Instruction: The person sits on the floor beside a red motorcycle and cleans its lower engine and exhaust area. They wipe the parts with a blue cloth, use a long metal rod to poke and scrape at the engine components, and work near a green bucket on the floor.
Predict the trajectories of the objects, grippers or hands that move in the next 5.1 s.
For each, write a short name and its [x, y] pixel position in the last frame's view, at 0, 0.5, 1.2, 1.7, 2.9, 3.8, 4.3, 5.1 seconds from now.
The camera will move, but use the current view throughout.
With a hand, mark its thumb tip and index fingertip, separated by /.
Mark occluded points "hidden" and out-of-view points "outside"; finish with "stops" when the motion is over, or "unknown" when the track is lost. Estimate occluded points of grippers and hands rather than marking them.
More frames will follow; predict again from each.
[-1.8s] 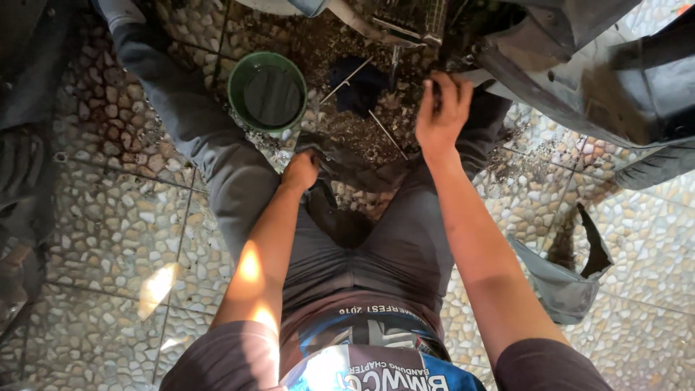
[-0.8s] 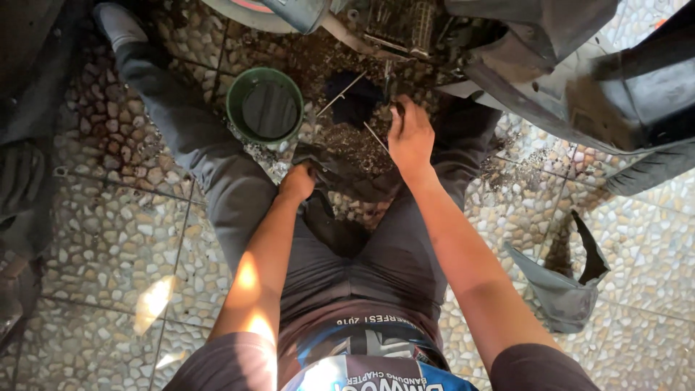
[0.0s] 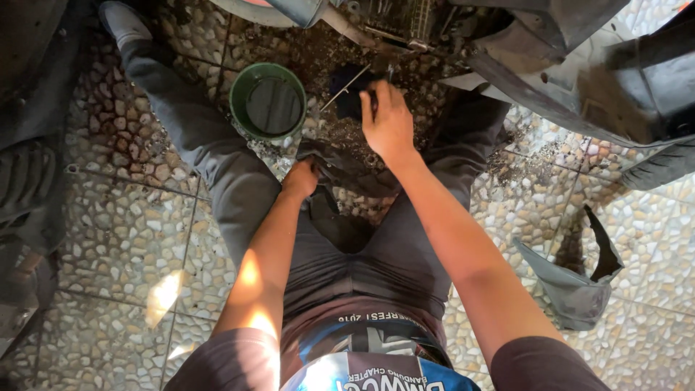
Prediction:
small dark cleaning brush: [374, 86] [381, 76] [412, 68] [371, 65] [379, 60] [386, 63] [377, 55] [362, 135]
right hand: [365, 94]/[375, 89] [376, 83]/[384, 82] [403, 78]/[408, 83] [365, 75]/[371, 84] [371, 73]/[377, 78] [377, 73]/[382, 77] [365, 71]/[372, 71] [358, 145]/[362, 135]

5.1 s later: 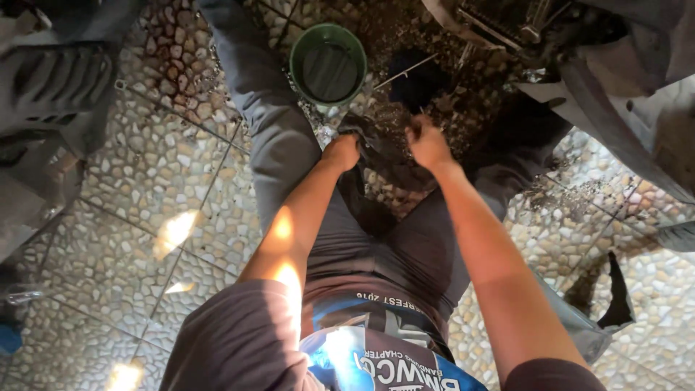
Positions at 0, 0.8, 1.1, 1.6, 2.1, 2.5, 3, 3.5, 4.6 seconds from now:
small dark cleaning brush: [414, 117] [440, 64] [448, 26] [458, 33] [527, 38] [510, 35] [481, 25] [453, 0] [536, 58]
right hand: [408, 126]/[414, 117] [434, 81]/[440, 69] [444, 40]/[449, 29] [458, 44]/[463, 37] [521, 51]/[537, 38] [505, 62]/[516, 50] [473, 46]/[481, 39] [436, 23]/[446, 15] [521, 72]/[531, 64]

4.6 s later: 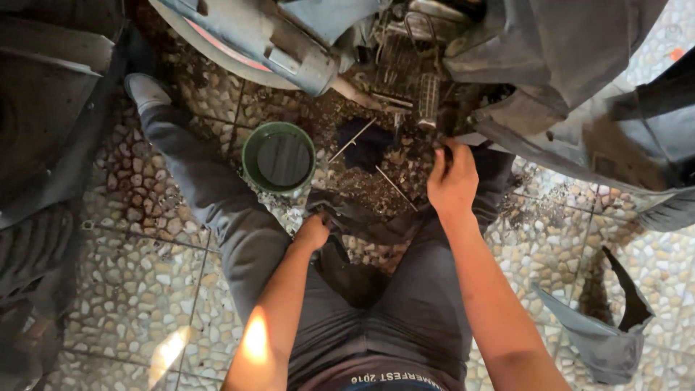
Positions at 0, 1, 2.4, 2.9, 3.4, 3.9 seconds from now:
small dark cleaning brush: [446, 137] [425, 155] [384, 81] [380, 74] [386, 71] [395, 82]
right hand: [439, 150]/[444, 142] [421, 158]/[427, 149] [362, 109]/[368, 88] [361, 99]/[370, 82] [367, 100]/[368, 83] [373, 109]/[380, 98]

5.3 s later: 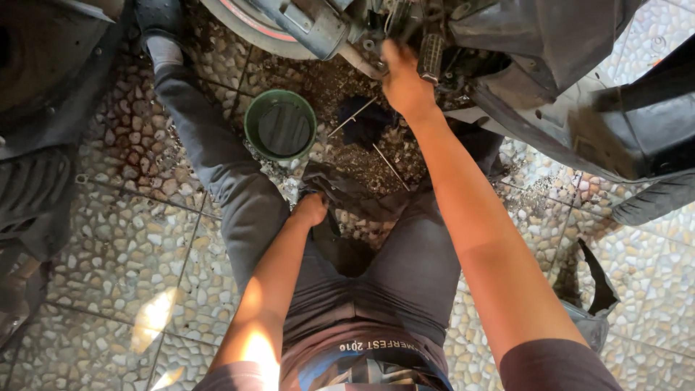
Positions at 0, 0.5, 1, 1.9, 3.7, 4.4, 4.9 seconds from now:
small dark cleaning brush: [408, 33] [413, 35] [389, 107] [357, 203] hidden hidden hidden
left hand: [328, 201]/[325, 199] [326, 202]/[324, 200] [326, 200]/[324, 197] [329, 196]/[327, 191] [372, 223]/[372, 221] [351, 158]/[349, 151] [327, 124]/[320, 109]
right hand: [393, 72]/[392, 44] [399, 73]/[398, 45] [407, 82]/[410, 76] [354, 200]/[362, 192] [384, 251]/[383, 241] [370, 189]/[378, 183] [378, 179]/[385, 174]

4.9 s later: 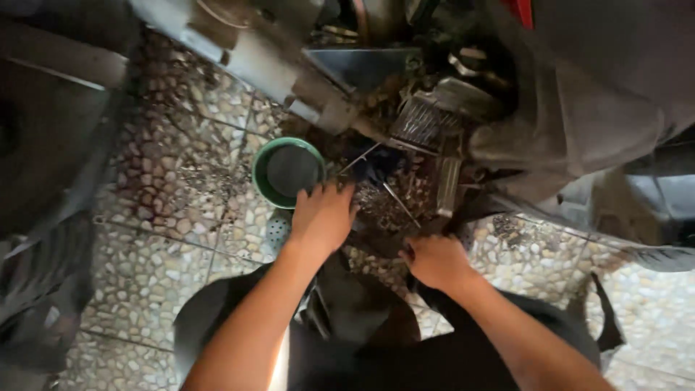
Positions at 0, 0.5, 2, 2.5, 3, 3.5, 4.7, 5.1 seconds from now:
small dark cleaning brush: hidden hidden [457, 181] hidden hidden hidden [488, 176] [486, 168]
left hand: [356, 211]/[348, 191] [361, 232]/[355, 208] [376, 200]/[370, 180] [375, 208]/[369, 182] [375, 209]/[371, 183] [373, 209]/[368, 183] [371, 207]/[368, 182] [367, 205]/[363, 182]
right hand: [404, 256]/[411, 248] [401, 245]/[406, 236] [449, 210]/[452, 189] [449, 204]/[453, 189] [444, 209]/[451, 186] [443, 213]/[447, 198] [458, 181]/[471, 177] [457, 191]/[470, 177]

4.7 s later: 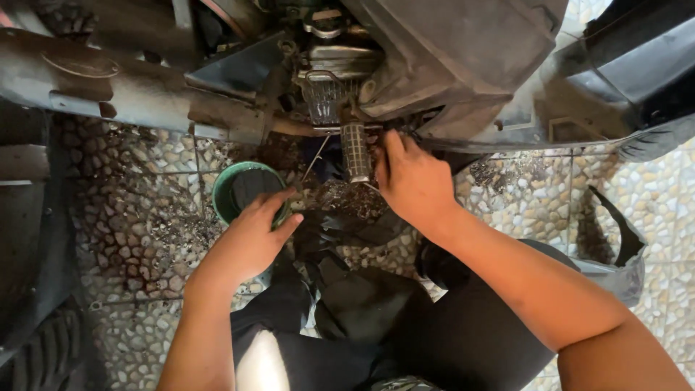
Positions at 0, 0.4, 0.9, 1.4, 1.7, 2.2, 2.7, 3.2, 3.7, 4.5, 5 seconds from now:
small dark cleaning brush: [408, 139] [405, 128] [394, 131] [408, 130] [403, 132] [394, 153] [397, 140] hidden hidden [338, 151] [402, 156]
right hand: [380, 155]/[391, 147] [386, 164]/[392, 144] [383, 151]/[393, 143] [386, 154]/[397, 147] [383, 162]/[393, 152] [388, 182]/[388, 163] [386, 170]/[389, 152] [363, 182]/[366, 172] [377, 181]/[378, 171] [352, 171]/[357, 158] [399, 156]/[402, 148]

